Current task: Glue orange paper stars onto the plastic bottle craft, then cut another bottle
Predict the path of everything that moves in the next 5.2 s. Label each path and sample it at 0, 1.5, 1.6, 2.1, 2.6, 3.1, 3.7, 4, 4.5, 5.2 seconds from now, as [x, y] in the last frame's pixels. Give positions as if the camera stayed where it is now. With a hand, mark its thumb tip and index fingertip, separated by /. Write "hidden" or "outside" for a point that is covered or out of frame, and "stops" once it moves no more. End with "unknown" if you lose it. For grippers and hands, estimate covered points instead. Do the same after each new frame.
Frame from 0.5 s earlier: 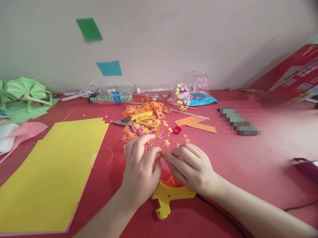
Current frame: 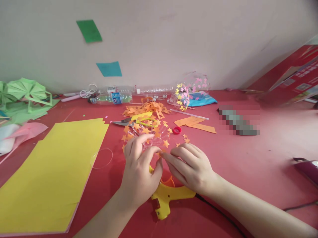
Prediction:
plastic bottle craft with orange stars: [148, 136] [148, 136] [148, 136] [148, 136] [147, 135] [145, 133] stops
left hand: [155, 156]/[160, 152] [152, 156]/[160, 152] [154, 157]/[161, 153] [157, 158]/[165, 155] [154, 156]/[162, 153] [149, 149]/[152, 149] [144, 146]/[149, 143] [141, 145]/[145, 142] [134, 141]/[139, 138] [114, 132]/[105, 122]
right hand: [171, 160]/[162, 156] [171, 160]/[163, 155] [170, 159]/[163, 153] [168, 155]/[166, 157] [166, 153]/[164, 152] [161, 155]/[157, 153] [152, 151]/[152, 154] [153, 150]/[152, 152] [159, 150]/[153, 145] [153, 146]/[154, 140]

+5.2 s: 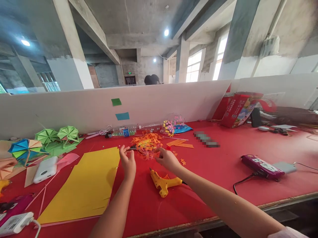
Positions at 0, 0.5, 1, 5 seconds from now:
yellow hot glue gun: [163, 183] [163, 183] [160, 185] [204, 168]
left hand: [131, 150]/[126, 145] [132, 150]/[132, 154] [134, 151]/[133, 154] [140, 156]/[141, 155]
right hand: [155, 157]/[155, 154] [178, 153]/[174, 151] [170, 187]/[160, 182] [147, 118]/[148, 118]

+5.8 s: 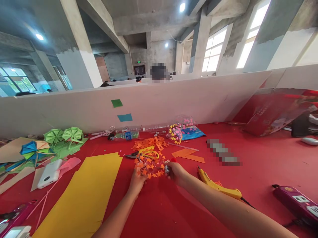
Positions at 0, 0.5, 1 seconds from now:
small white LED light: [167, 169] [168, 176] [170, 170]
left hand: [149, 174]/[145, 162] [144, 169]/[142, 164] [147, 168]/[141, 158]
right hand: [162, 160]/[160, 162] [165, 169]/[163, 169] [165, 160]/[167, 166]

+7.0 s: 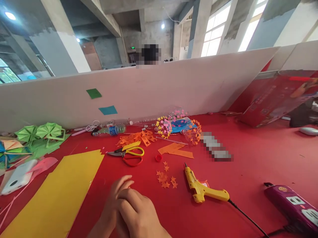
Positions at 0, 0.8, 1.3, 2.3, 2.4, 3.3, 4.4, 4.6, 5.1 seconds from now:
clear bottle with blue label: [110, 130] [110, 130] [110, 130] [110, 130] [110, 130] [135, 189] [120, 161] [119, 162] [137, 166]
yellow and black utility knife: [131, 145] [131, 145] [131, 145] [131, 145] [131, 145] hidden hidden hidden [149, 168]
left hand: [126, 189]/[132, 180] [121, 190]/[126, 183] [126, 190]/[131, 187] [133, 170]/[137, 166] [131, 168]/[134, 164] unknown
right hand: [121, 210]/[113, 212] [130, 200]/[123, 199] [160, 170]/[162, 165] [120, 142]/[122, 139] [115, 137]/[117, 133] [138, 174]/[129, 161] [120, 146]/[122, 141] [119, 142]/[121, 136] [140, 173]/[143, 170]

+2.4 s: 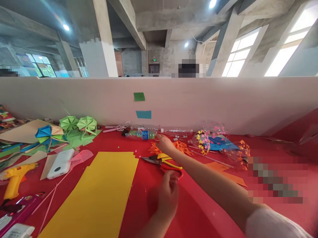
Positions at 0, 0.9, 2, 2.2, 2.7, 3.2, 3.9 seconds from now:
clear bottle with blue label: [142, 134] [178, 206] [155, 168] [155, 169] [176, 178] [171, 171] [171, 170]
yellow and black utility knife: [163, 156] hidden hidden hidden [199, 185] [199, 196] [195, 197]
right hand: [153, 141]/[154, 137] [194, 190]/[188, 173] [156, 152]/[157, 147] [160, 147]/[161, 142] [199, 191]/[196, 186] [202, 203]/[196, 195] [201, 205]/[195, 195]

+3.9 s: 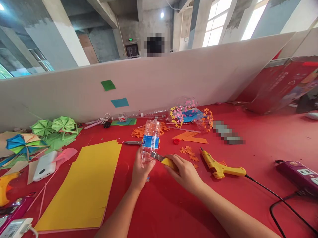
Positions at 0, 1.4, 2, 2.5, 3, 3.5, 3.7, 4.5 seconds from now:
clear bottle with blue label: [150, 147] [155, 148] [154, 148] [154, 150] [165, 158] [167, 158] [165, 158] [163, 154]
yellow and black utility knife: [166, 161] [175, 161] [174, 160] [171, 163] [182, 149] [183, 149] [182, 148] [182, 155]
left hand: [154, 159]/[147, 147] [158, 162]/[151, 150] [156, 160]/[152, 151] [155, 159]/[153, 152] [166, 167]/[163, 156] [168, 168]/[164, 156] [167, 169]/[164, 157] [163, 168]/[154, 149]
right hand: [167, 165]/[164, 160] [172, 154]/[175, 166] [171, 153]/[174, 164] [168, 156]/[173, 166] [172, 148]/[178, 152] [175, 148]/[179, 152] [173, 151]/[178, 152] [173, 151]/[173, 151]

